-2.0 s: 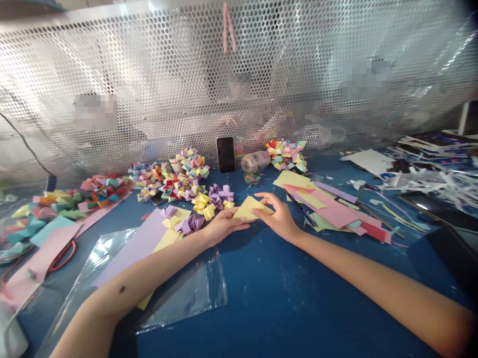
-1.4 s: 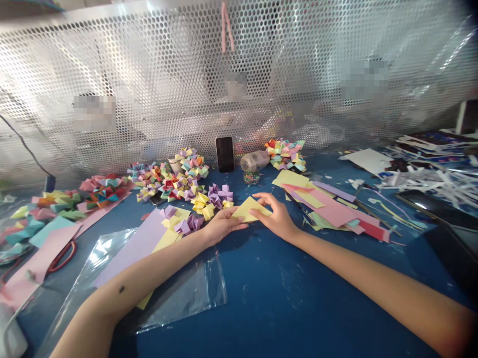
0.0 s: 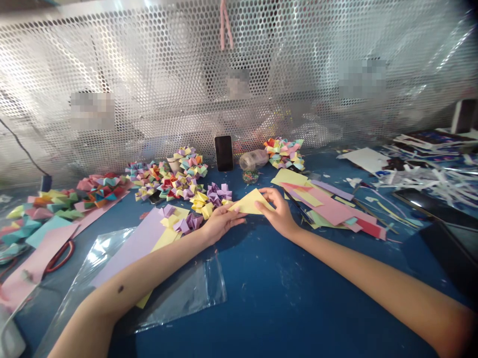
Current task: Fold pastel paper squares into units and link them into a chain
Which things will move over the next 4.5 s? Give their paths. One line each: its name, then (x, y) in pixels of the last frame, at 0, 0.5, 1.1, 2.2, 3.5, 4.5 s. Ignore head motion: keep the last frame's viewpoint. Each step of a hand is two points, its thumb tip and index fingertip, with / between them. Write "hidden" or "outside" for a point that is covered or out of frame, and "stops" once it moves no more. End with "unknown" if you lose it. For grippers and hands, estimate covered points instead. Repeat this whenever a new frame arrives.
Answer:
left hand: (240, 209)/(244, 204) (231, 201)/(241, 200) (244, 210)/(246, 209) (242, 208)/(246, 211) (246, 212)/(243, 215) (239, 205)/(239, 215)
right hand: (257, 202)/(259, 193) (253, 209)/(255, 192) (250, 214)/(248, 195) (255, 201)/(259, 210) (262, 194)/(265, 206) (252, 216)/(247, 210)

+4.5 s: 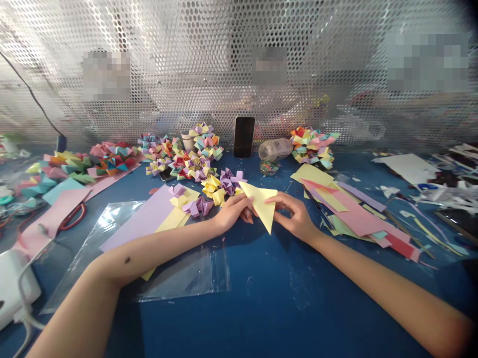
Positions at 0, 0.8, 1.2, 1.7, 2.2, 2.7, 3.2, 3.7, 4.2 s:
yellow paper square: (262, 203) (262, 206) (264, 204) (260, 203) (261, 204) (262, 202) (269, 206) (272, 211) (271, 207)
left hand: (257, 197)/(255, 208) (260, 203)/(257, 209) (261, 205)/(260, 204) (263, 215)/(263, 206) (259, 203)/(260, 198) (257, 201)/(260, 198) (263, 211)/(262, 208) (265, 218)/(262, 214) (264, 215)/(260, 211)
right hand: (269, 211)/(265, 204) (267, 218)/(259, 215) (267, 215)/(263, 210) (267, 209)/(271, 215) (266, 208)/(273, 205) (266, 208)/(276, 200) (272, 200)/(279, 190) (280, 193)/(278, 189) (280, 193)/(275, 183)

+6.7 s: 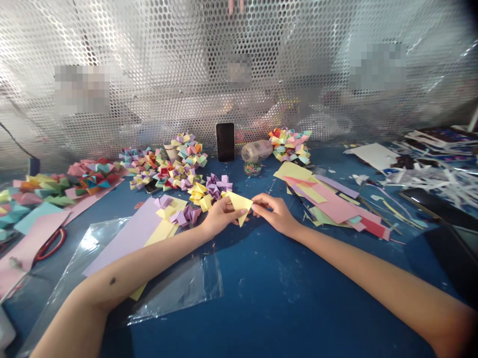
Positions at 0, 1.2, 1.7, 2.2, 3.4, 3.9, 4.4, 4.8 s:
yellow paper square: (241, 206) (244, 208) (248, 199) (242, 207) (250, 212) (246, 204) (242, 195) (240, 197)
left hand: (249, 211)/(246, 204) (251, 212)/(248, 208) (251, 211)/(244, 206) (251, 212)/(237, 219) (257, 234)/(246, 230) (245, 205)/(233, 214) (231, 195)/(233, 194) (227, 196)/(230, 193)
right hand: (252, 206)/(250, 206) (255, 205)/(258, 215) (259, 199)/(256, 199) (253, 214)/(243, 203) (259, 214)/(242, 207) (256, 212)/(254, 210) (256, 215)/(253, 202) (266, 208)/(253, 196)

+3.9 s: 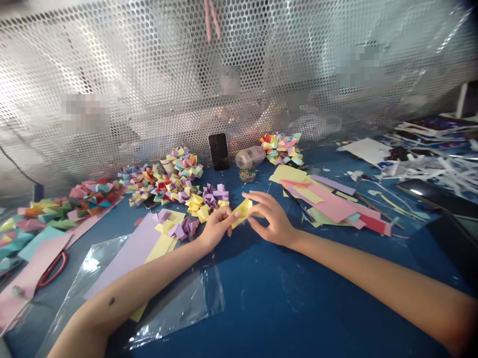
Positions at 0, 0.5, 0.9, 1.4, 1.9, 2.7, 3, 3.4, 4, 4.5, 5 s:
yellow paper square: (241, 212) (236, 203) (235, 205) (234, 209) (237, 211) stops
left hand: (240, 212)/(230, 222) (226, 204)/(228, 202) (223, 205)/(226, 202) (220, 205)/(224, 202) (234, 211)/(226, 203) (239, 213)/(234, 205) (235, 211)/(232, 205) (239, 216)/(233, 207) stops
right hand: (252, 218)/(249, 217) (252, 222)/(247, 209) (262, 213)/(247, 203) (252, 219)/(242, 214) (251, 227)/(243, 226) (246, 218)/(248, 214) (247, 217)/(248, 212) (247, 216)/(248, 212) (248, 215)/(248, 207) (254, 203)/(249, 188) (256, 201)/(254, 192)

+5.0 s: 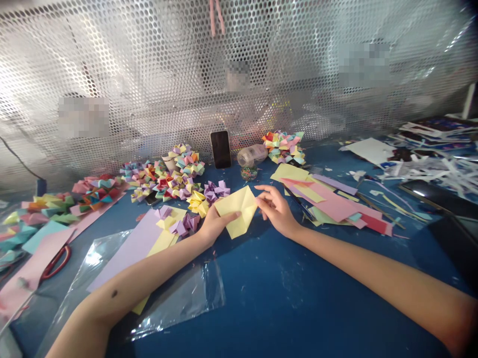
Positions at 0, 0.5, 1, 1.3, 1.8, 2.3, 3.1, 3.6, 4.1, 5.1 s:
yellow paper square: (239, 211) (235, 208) (235, 207) (236, 208) (242, 217) (240, 223) (237, 221) (237, 222) (239, 220) (268, 255)
left hand: (241, 213)/(235, 202) (237, 210)/(229, 204) (235, 209)/(228, 203) (236, 210)/(229, 202) (245, 218)/(234, 210) (245, 220)/(237, 210) (243, 218)/(236, 205) (242, 219)/(235, 206) (242, 214)/(234, 204) (227, 203)/(237, 207)
right hand: (258, 198)/(256, 189) (247, 212)/(247, 220) (243, 222)/(247, 227) (245, 219)/(253, 229) (253, 204)/(251, 206) (252, 215)/(244, 211) (252, 216)/(241, 210) (252, 217)/(241, 210) (257, 204)/(250, 190) (262, 234)/(243, 215)

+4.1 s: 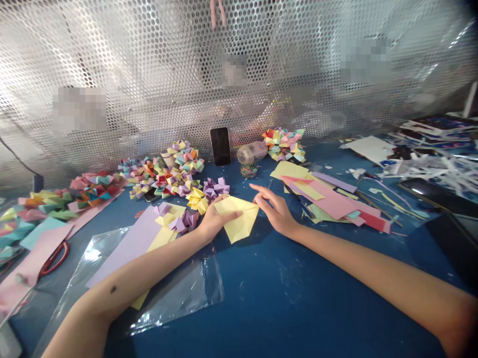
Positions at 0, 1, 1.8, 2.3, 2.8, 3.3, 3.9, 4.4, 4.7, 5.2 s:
yellow paper square: (238, 217) (267, 252) (257, 280) (253, 285) stops
left hand: (242, 211)/(233, 201) (226, 200)/(236, 204) (245, 266)/(229, 247) (242, 277)/(229, 252) (242, 276)/(232, 256) (237, 286)/(248, 278) (237, 288)/(249, 280) (237, 288)/(249, 279) (237, 288)/(249, 278) (237, 291)/(249, 282)
right hand: (257, 201)/(249, 187) (261, 231)/(243, 212) (265, 254)/(255, 250) (267, 273)/(258, 266) (273, 284)/(258, 275) (271, 282)/(258, 274) (266, 288)/(258, 276) stops

